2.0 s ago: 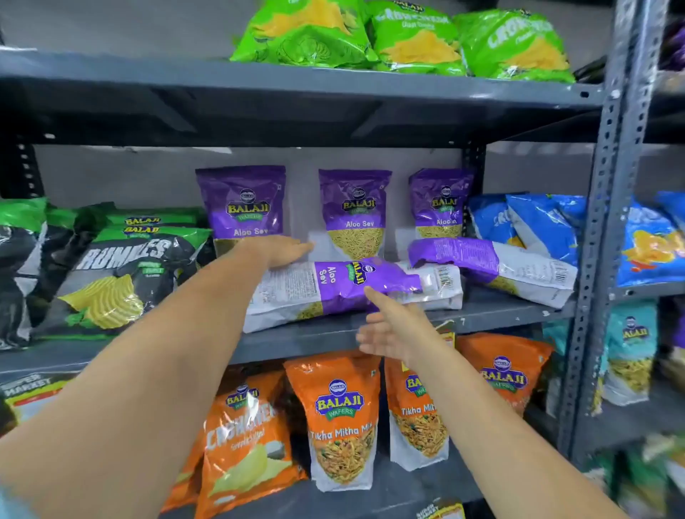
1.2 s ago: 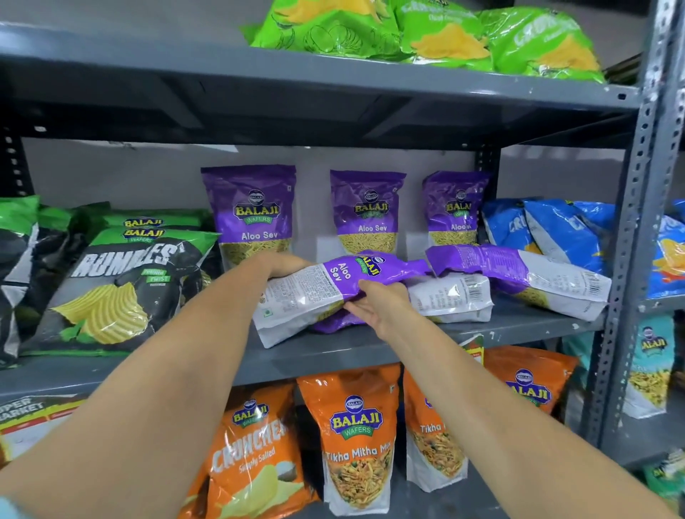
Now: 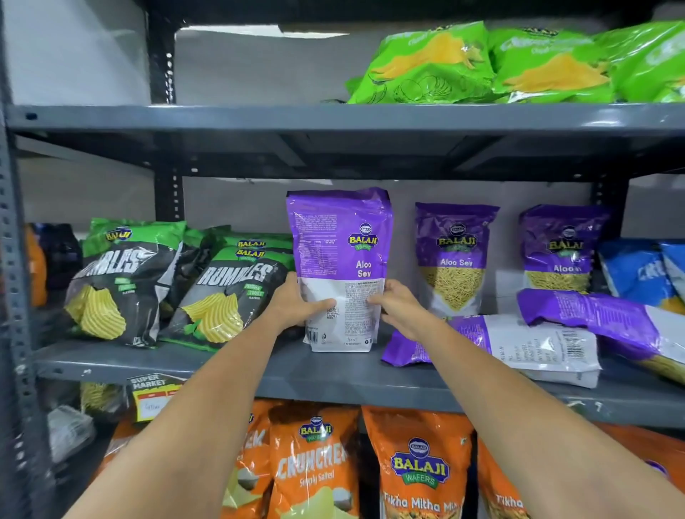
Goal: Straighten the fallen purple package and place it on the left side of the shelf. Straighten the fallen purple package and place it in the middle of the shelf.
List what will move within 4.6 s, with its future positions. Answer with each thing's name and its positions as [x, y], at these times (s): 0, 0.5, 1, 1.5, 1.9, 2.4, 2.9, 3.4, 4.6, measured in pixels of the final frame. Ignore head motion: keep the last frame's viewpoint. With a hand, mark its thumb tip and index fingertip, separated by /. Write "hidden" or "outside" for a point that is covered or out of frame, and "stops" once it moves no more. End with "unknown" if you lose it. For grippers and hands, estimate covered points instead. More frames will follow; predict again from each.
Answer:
purple Aloo Sev package: [498, 346] [498, 346] [498, 346] [498, 346] [498, 346] [498, 346] [498, 346] [498, 346] [525, 349]
left hand: [336, 304]/[305, 288] [334, 303]/[306, 285] [332, 304]/[305, 285] [339, 298]/[333, 292] [333, 318]/[308, 294] [327, 325]/[315, 307] [323, 332]/[321, 309] [314, 333]/[285, 343] [449, 344]/[429, 341]
right hand: [368, 302]/[369, 290] [366, 301]/[368, 292] [367, 302]/[374, 292] [370, 302]/[358, 298] [377, 289]/[382, 284] [354, 305]/[364, 293] [341, 315]/[354, 302] [342, 331]/[354, 320] [481, 296]/[490, 303]

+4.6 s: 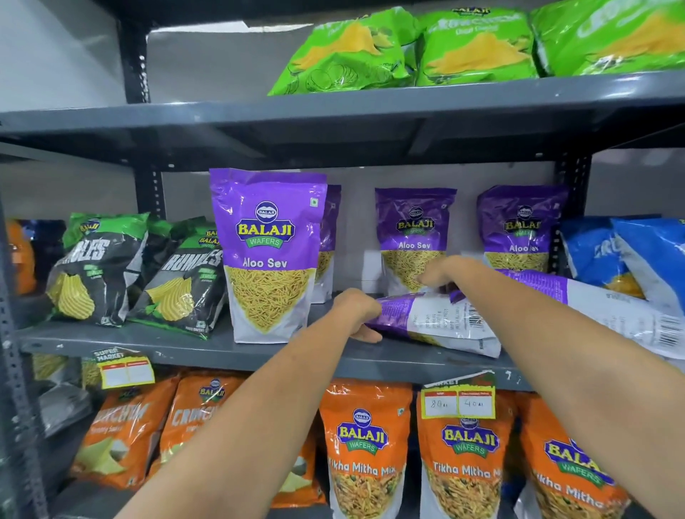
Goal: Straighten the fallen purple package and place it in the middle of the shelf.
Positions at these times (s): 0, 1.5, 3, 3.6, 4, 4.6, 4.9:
purple Aloo Sev package: [433, 321] [396, 256] [399, 253] [393, 253] stops
left hand: [382, 321]/[366, 318] [347, 232]/[348, 227] [379, 283]/[361, 270] [406, 309]/[375, 285] [384, 306]/[364, 283] [387, 299]/[358, 273] [388, 301]/[358, 273]
right hand: [421, 276]/[433, 282] [420, 259]/[422, 246] [408, 268]/[428, 274] [403, 249]/[387, 278] [416, 261]/[428, 263] [397, 290]/[408, 280] [404, 292]/[410, 285]

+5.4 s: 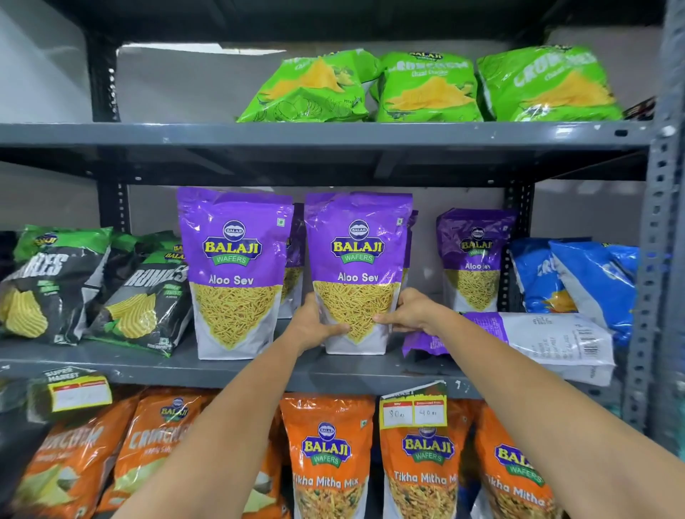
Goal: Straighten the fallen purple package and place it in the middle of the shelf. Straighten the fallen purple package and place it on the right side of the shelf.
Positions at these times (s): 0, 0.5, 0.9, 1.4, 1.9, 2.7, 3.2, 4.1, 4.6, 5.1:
purple Aloo Sev package: [514, 341] [514, 341] [514, 341] [517, 338] [507, 329] [504, 278] [494, 277] [503, 277] [501, 273] [497, 274]
left hand: [351, 328]/[323, 297] [349, 331]/[315, 319] [417, 343]/[402, 363] [463, 320]/[441, 329] [468, 314]/[445, 309] [489, 282]/[465, 273] [480, 312]/[449, 288] [459, 317]/[461, 308] [505, 330]/[457, 306] [498, 324]/[451, 303]
right hand: [371, 321]/[380, 310] [377, 326]/[390, 324] [450, 284]/[460, 295] [511, 305]/[530, 299] [504, 299]/[513, 299] [518, 279]/[519, 290] [500, 307]/[504, 299] [522, 288]/[518, 303] [504, 317]/[497, 314] [506, 309]/[503, 307]

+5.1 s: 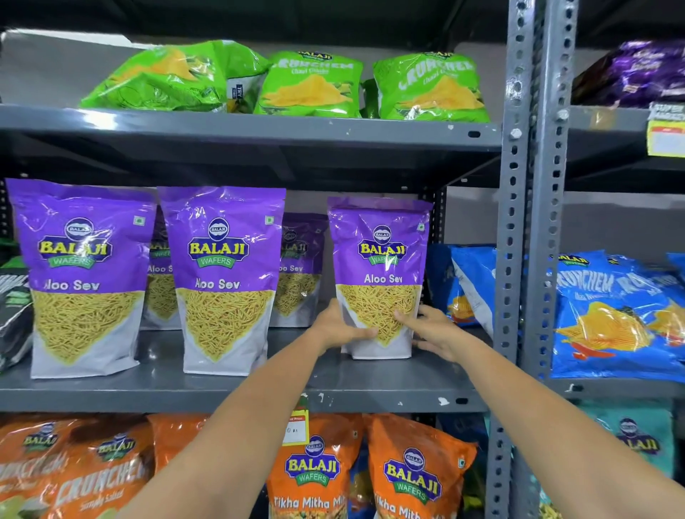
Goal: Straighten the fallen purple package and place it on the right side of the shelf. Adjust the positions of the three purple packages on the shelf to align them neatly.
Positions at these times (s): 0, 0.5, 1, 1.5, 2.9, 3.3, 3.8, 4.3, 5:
purple Aloo Sev package: [223, 280] [223, 280] [223, 280] [223, 280] [223, 280] [223, 280] [223, 280] [228, 278] [267, 279]
purple Aloo Sev package: [379, 278] [382, 279] [389, 284] [397, 283] [408, 280] stops
left hand: [380, 330]/[348, 309] [380, 337]/[347, 314] [381, 347]/[347, 322] [401, 338]/[363, 316] [416, 336]/[375, 322] [420, 335]/[379, 321] [312, 300]/[298, 311] [212, 321]/[172, 295] [265, 349]/[235, 317]
right hand: [391, 314]/[395, 313] [394, 318]/[398, 318] [404, 329]/[407, 328] [383, 183]/[394, 174] [447, 216]/[477, 214] [450, 295]/[449, 310] [354, 300]/[364, 290] [235, 313]/[259, 301] [306, 222]/[310, 236]

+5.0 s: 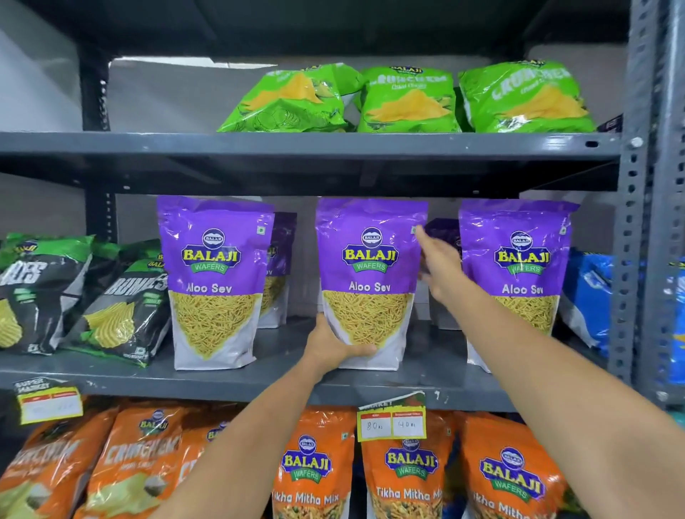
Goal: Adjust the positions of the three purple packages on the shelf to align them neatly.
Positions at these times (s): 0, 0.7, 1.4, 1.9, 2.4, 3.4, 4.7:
purple Aloo Sev package: [214, 282] [214, 282] [214, 282] [214, 282] [214, 282] [238, 280] [249, 280]
left hand: [376, 348]/[335, 318] [334, 238]/[323, 240] [364, 295]/[326, 275] [354, 348]/[328, 323] [245, 305]/[241, 307] [242, 333]/[196, 314] [204, 292]/[208, 294]
right hand: [411, 229]/[412, 242] [386, 313]/[402, 305] [381, 343]/[397, 320] [386, 328]/[414, 323] [284, 325]/[304, 333] [247, 340]/[272, 326] [245, 326]/[293, 315]

